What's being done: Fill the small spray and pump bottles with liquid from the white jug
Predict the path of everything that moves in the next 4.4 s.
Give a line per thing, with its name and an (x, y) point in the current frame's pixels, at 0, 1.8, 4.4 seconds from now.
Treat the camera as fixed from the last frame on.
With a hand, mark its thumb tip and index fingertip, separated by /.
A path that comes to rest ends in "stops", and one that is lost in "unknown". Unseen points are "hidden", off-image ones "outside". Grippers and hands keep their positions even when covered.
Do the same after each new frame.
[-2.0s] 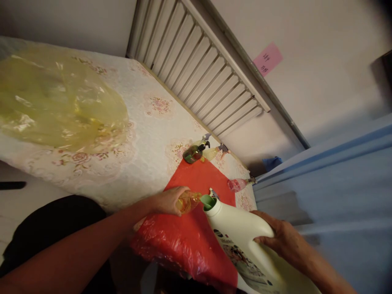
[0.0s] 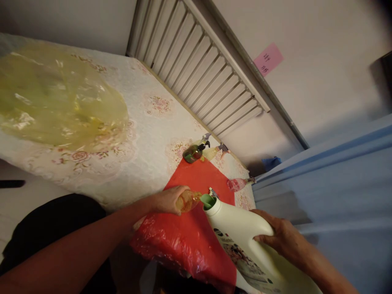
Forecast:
white detergent jug: (252, 248) (242, 250) (208, 181)
left hand: (180, 215)/(191, 191) (180, 214)/(191, 193) (191, 219)/(198, 200)
right hand: (255, 235)/(247, 216) (247, 241)/(241, 222) unknown

